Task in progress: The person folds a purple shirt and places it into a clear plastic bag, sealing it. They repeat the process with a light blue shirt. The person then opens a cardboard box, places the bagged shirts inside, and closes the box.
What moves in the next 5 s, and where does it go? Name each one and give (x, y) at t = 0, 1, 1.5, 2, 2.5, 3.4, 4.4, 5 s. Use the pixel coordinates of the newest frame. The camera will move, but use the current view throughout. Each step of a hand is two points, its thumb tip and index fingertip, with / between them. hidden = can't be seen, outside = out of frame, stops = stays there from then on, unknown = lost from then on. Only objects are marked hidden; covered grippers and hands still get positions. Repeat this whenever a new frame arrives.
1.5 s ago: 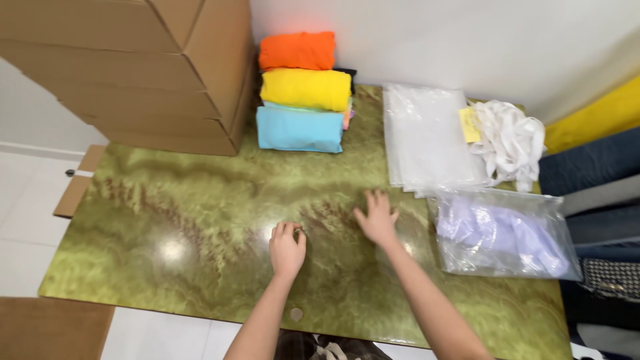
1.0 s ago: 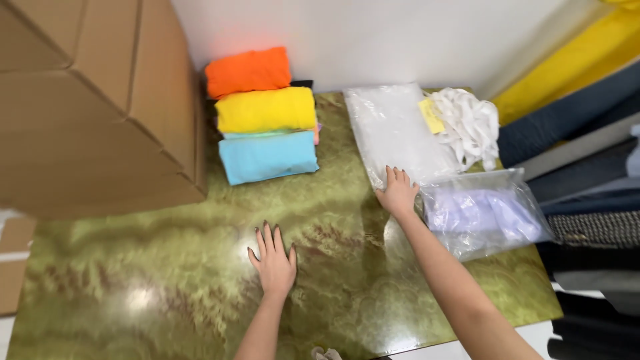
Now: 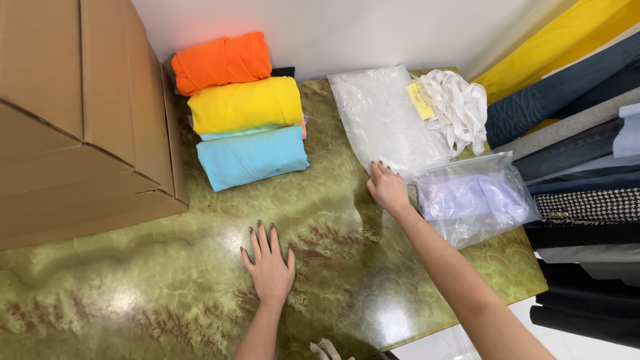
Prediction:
clear plastic zip bag: (385, 122) (398, 72) (443, 187) (410, 188) (381, 209) (383, 209) (378, 208) (373, 201)
left hand: (290, 249)/(273, 227) (291, 244)/(278, 230) (354, 225)/(365, 228) (323, 218)/(324, 220) (317, 221)/(317, 221) (333, 244)/(328, 228) (325, 256)/(320, 232) (302, 214)/(294, 188)
right hand: (372, 177)/(372, 163) (478, 68)/(454, 75) (589, 111)/(566, 105) (541, 161)/(535, 163) (363, 249)/(364, 226) (345, 252)/(337, 244) (359, 230)/(357, 237) (355, 211)/(356, 220)

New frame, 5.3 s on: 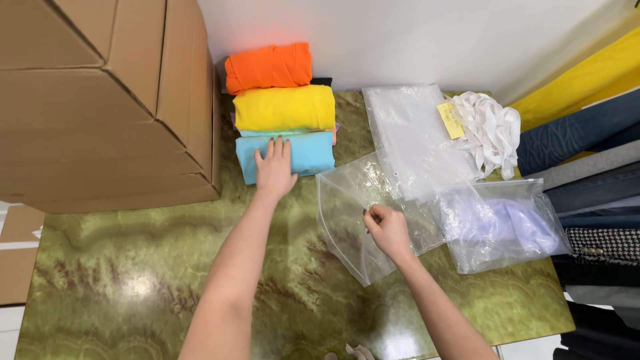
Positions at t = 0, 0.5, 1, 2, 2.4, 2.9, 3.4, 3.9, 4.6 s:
clear plastic zip bag: (388, 208) (388, 206) (389, 203) (392, 208) (388, 212) (373, 224) (365, 223) (353, 231) (344, 232)
light blue folded shirt: (286, 156) (274, 189) (282, 234) (305, 255) (325, 252) (362, 216) (393, 187) stops
left hand: (295, 176)/(287, 142) (286, 208)/(272, 180) (301, 234)/(272, 211) (328, 252)/(304, 227) (347, 243)/(319, 226) (378, 203)/(349, 205) (389, 178)/(387, 184) (339, 230)/(341, 226) (262, 223)/(262, 226)
right hand: (367, 216)/(369, 225) (366, 215)/(369, 223) (362, 215)/(365, 221) (359, 225)/(362, 230) (358, 231)/(359, 236) (337, 268)/(340, 271) (341, 297)/(348, 308) (324, 288)/(327, 299) (296, 284)/(302, 285)

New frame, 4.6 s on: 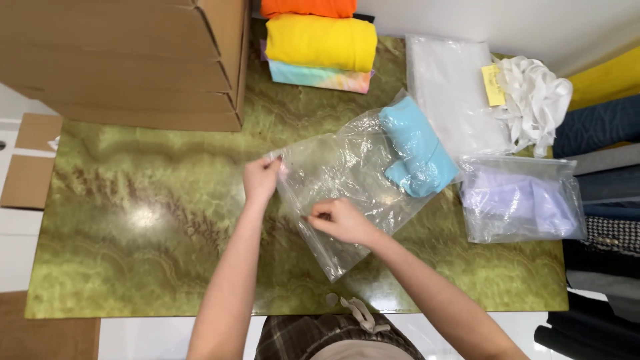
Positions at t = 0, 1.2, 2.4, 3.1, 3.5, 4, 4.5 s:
clear plastic zip bag: (365, 182) (359, 166) (357, 171) (357, 171) (359, 164) (361, 155) (382, 177)
light blue folded shirt: (418, 147) (418, 147) (418, 147) (418, 147) (418, 147) (418, 147) (413, 160)
left hand: (281, 163)/(280, 166) (290, 144)/(293, 150) (292, 176)/(292, 181) (295, 200)/(298, 203) (313, 231)/(314, 245) (334, 213)/(325, 237) (318, 159)/(309, 110)
right hand: (311, 225)/(317, 227) (288, 111)/(290, 108) (286, 112)/(288, 109) (283, 117)/(285, 114) (290, 119)/(289, 100) (343, 225)/(338, 193) (417, 234)/(410, 246)

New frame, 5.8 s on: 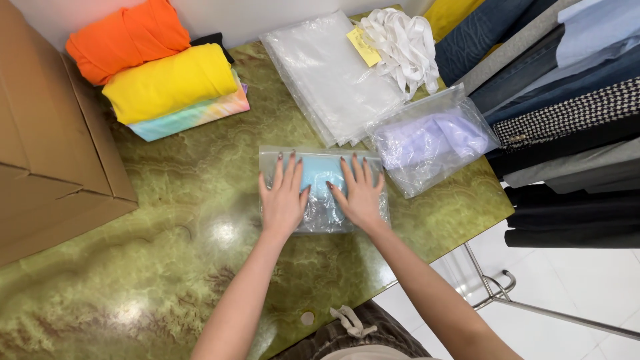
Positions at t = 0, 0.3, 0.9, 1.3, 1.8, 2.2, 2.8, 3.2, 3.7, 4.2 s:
clear plastic zip bag: (323, 190) (320, 189) (319, 190) (319, 190) (322, 191) (319, 191) (378, 177) (433, 138) (438, 133) (434, 128)
light blue folded shirt: (322, 176) (320, 177) (319, 178) (319, 179) (322, 178) (320, 181) (380, 167) (430, 127) (433, 124) (435, 122)
left hand: (310, 185)/(301, 162) (310, 185)/(305, 161) (310, 184)/(305, 160) (309, 184)/(304, 161) (312, 181)/(295, 156) (290, 169)/(261, 172) (349, 179)/(333, 175) (424, 145)/(407, 147) (443, 151)/(426, 125) (323, 181)/(300, 165)
right hand: (328, 181)/(341, 160) (326, 185)/(338, 160) (325, 182)/(337, 157) (325, 183)/(337, 158) (335, 180)/(349, 156) (363, 177)/(381, 174) (447, 153)/(449, 140) (479, 113)/(509, 90) (454, 116)/(467, 99) (347, 144)/(352, 112)

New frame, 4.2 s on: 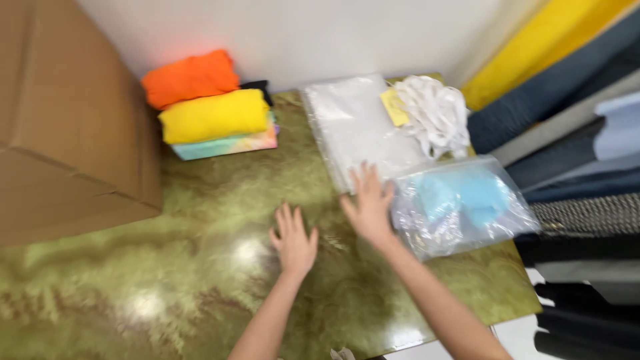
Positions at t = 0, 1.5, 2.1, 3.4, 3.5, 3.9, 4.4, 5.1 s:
left hand: (315, 229)/(296, 209) (223, 276)/(210, 254) (170, 307)/(159, 285) unknown
right hand: (342, 198)/(351, 170) (271, 241)/(286, 209) (227, 238)/(246, 208) unknown

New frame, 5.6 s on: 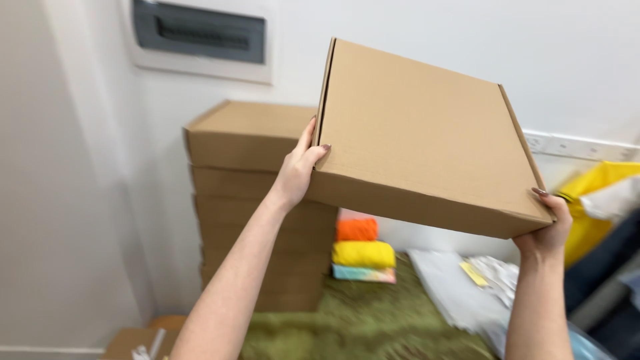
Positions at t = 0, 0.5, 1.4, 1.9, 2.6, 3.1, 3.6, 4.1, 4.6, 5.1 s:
brown cardboard mailer box: (425, 140) (513, 268) (414, 346) (406, 337) (413, 327) (424, 331) (438, 293) (426, 278) (410, 272) (404, 268)
left hand: (321, 146)/(315, 120) (442, 287)/(424, 253) outside/(352, 351) outside outside (379, 359)/outside (399, 254)/(373, 250) (387, 248)/(376, 226) outside/(388, 352) outside/(387, 353)
right hand: (543, 196)/(531, 188) outside/(624, 294) outside/(485, 356) outside (485, 354)/outside (492, 359)/outside (505, 271)/(505, 250) (487, 237)/(490, 224) (470, 212)/(478, 198) (447, 199)/(470, 184)

